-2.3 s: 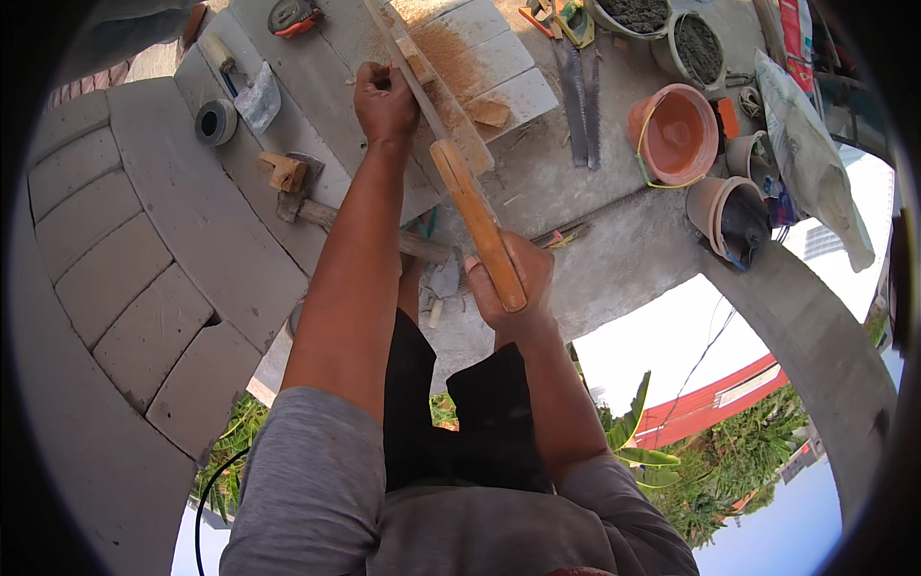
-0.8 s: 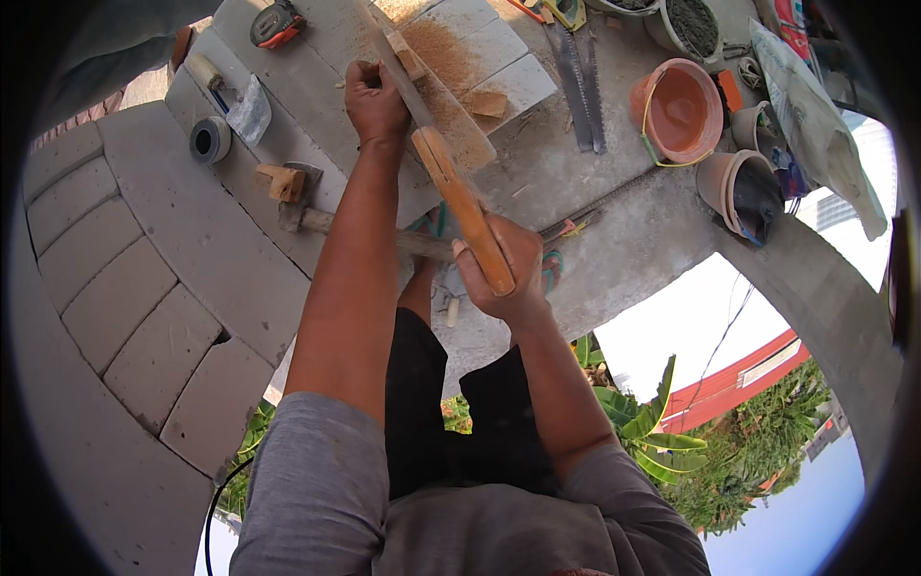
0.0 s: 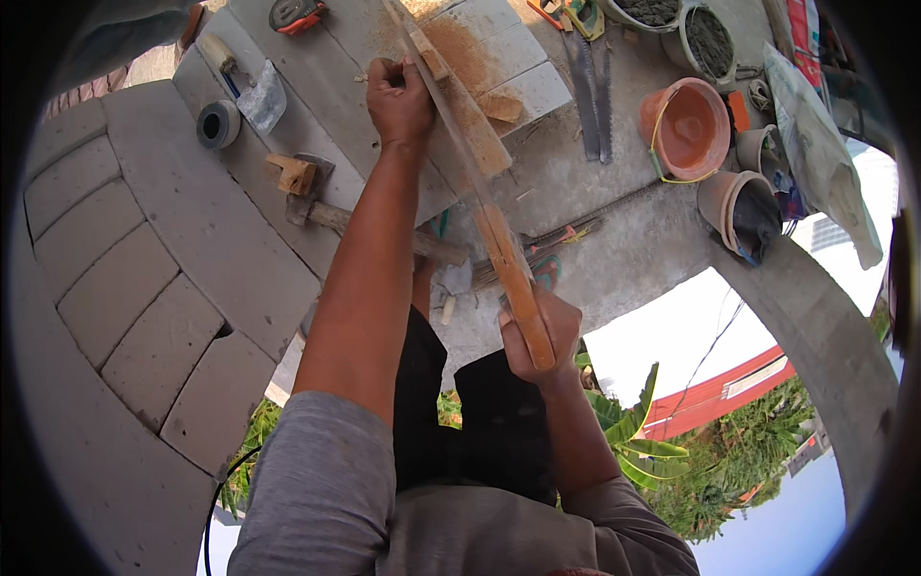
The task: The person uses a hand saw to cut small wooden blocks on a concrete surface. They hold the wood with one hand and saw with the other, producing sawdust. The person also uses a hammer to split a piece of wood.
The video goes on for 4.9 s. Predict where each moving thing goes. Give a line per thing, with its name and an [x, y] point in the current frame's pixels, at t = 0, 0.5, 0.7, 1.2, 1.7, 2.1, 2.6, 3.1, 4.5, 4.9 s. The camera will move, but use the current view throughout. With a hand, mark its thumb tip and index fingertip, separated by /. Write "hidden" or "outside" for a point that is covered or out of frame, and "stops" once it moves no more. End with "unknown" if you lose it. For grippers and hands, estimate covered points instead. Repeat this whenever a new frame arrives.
hand saw with wooden handle: [475, 184] [465, 151] [454, 145] [467, 158] [487, 186] [463, 140] [477, 167] [486, 209] [463, 150] [463, 135]
right hand: [505, 303]/[512, 299] [502, 289]/[513, 285] [499, 291]/[506, 283] [517, 301]/[530, 301] [530, 316]/[539, 314] [512, 285]/[518, 273] [524, 305]/[537, 306] [522, 329]/[526, 315] [501, 292]/[506, 285] [504, 281]/[513, 282]

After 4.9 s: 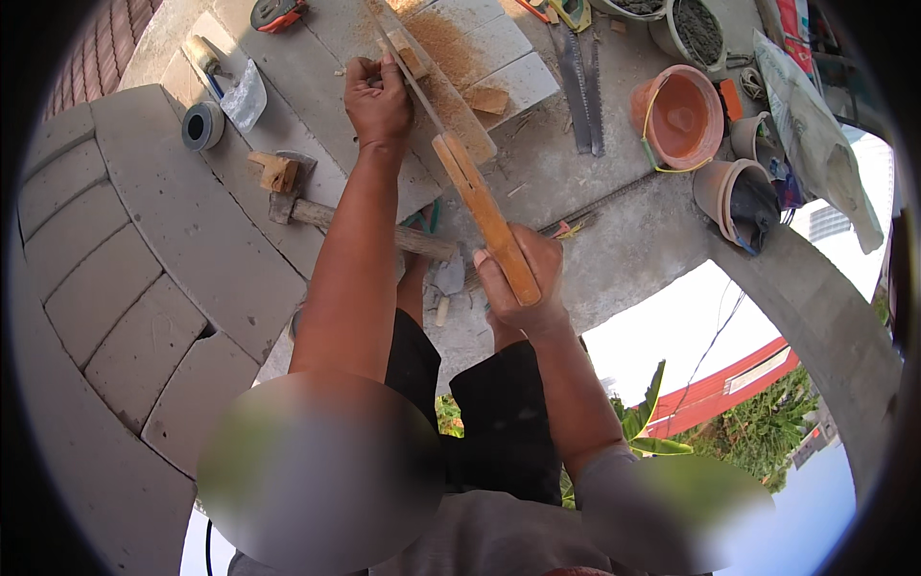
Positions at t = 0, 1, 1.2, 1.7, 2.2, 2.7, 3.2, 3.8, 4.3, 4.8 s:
hand saw with wooden handle: [436, 124] [423, 133] [470, 232] [472, 215] [450, 190] [432, 140] [424, 119] [429, 130] [452, 132] [464, 143]
small slotted wooden block: [410, 56] [400, 57] [397, 58] [400, 55] [400, 57] [409, 56] [403, 58] [405, 65] [397, 57] [390, 59]
right hand: [488, 273]/[497, 274] [471, 274]/[484, 272] [509, 349]/[512, 338] [508, 331]/[512, 323] [489, 310]/[490, 283] [471, 281]/[478, 270] [467, 260]/[479, 258] [476, 267]/[485, 260] [497, 263]/[506, 271] [505, 283]/[511, 280]

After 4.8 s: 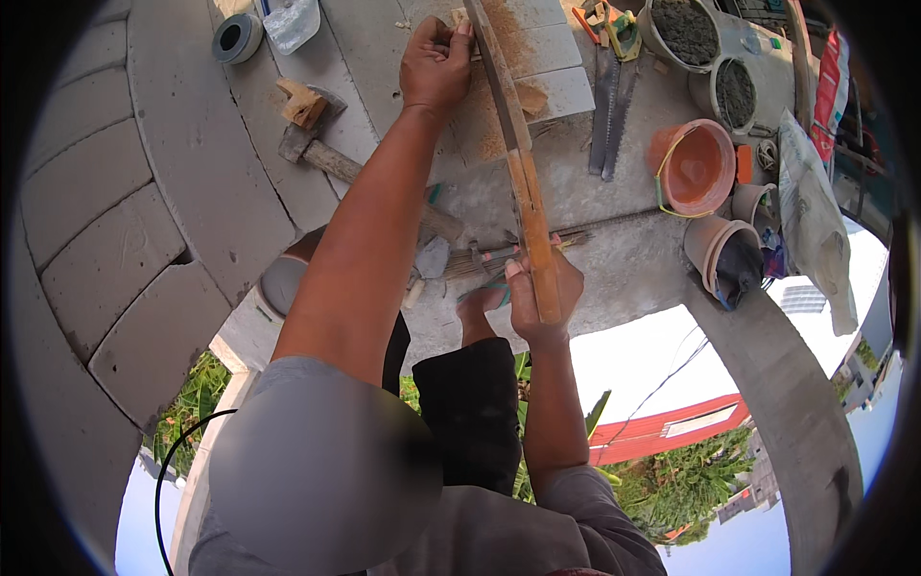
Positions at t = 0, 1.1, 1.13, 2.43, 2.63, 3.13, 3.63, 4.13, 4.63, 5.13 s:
hand saw with wooden handle: [514, 132] [532, 221] [528, 199] [545, 229] [523, 94] [521, 95] [519, 113] [518, 137] [531, 193] [523, 152]
small slotted wooden block: [465, 29] [467, 33] [466, 34] [468, 32] [475, 33] [473, 33] [468, 32] [463, 31] [460, 28] [455, 9]
left hand: [470, 26]/[459, 47] [441, 32]/[432, 41] [440, 32]/[432, 40] [444, 27]/[434, 37] [452, 22]/[443, 38] [451, 20]/[442, 39] [445, 23]/[437, 40] [440, 21]/[430, 37] [439, 22]/[430, 38] [427, 7]/[422, 17]
right hand: [515, 279]/[521, 278] [517, 334]/[521, 333] [516, 325]/[520, 325] [538, 347]/[544, 336] [513, 240]/[524, 237] [512, 237]/[522, 240] [512, 252]/[522, 252] [519, 266]/[523, 267] [529, 321]/[536, 316] [520, 285]/[529, 282]

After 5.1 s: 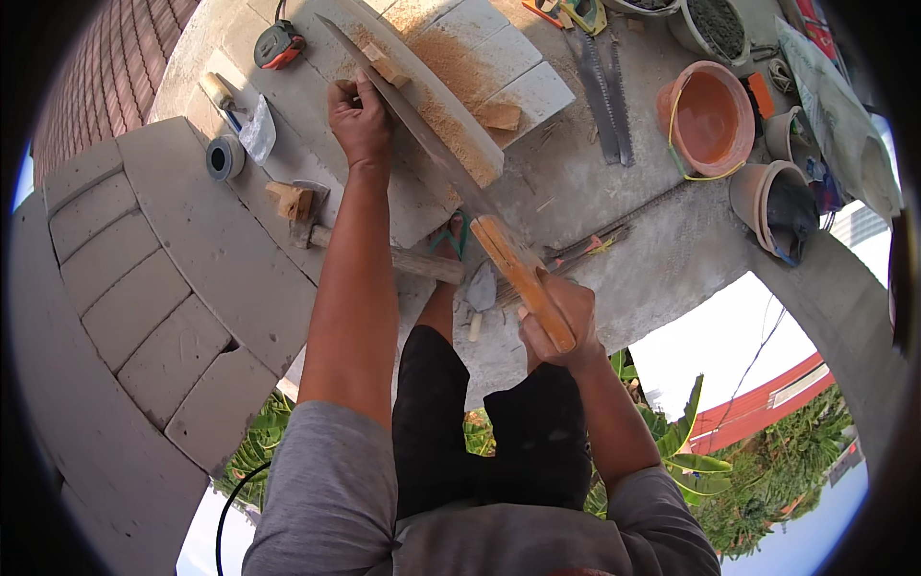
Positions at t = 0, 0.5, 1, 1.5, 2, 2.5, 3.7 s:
hand saw with wooden handle: [466, 190] [472, 200] [543, 315] [651, 276] [428, 114] [404, 106] [276, 142]
small slotted wooden block: [386, 66] [390, 67] [386, 67] [392, 68] [353, 93] [320, 132] [410, 248]
left hand: [360, 76]/[361, 87] [372, 69]/[375, 90] [375, 67]/[375, 88] [386, 67]/[380, 82] [353, 124]/[324, 105] [321, 168]/[290, 146] [371, 301]/[319, 196]
right hand: [526, 313]/[533, 308] [530, 322]/[531, 302] [557, 389]/[567, 382] [623, 440]/[635, 436] [487, 281]/[516, 275] [457, 243]/[449, 210] [462, 257]/[447, 189]

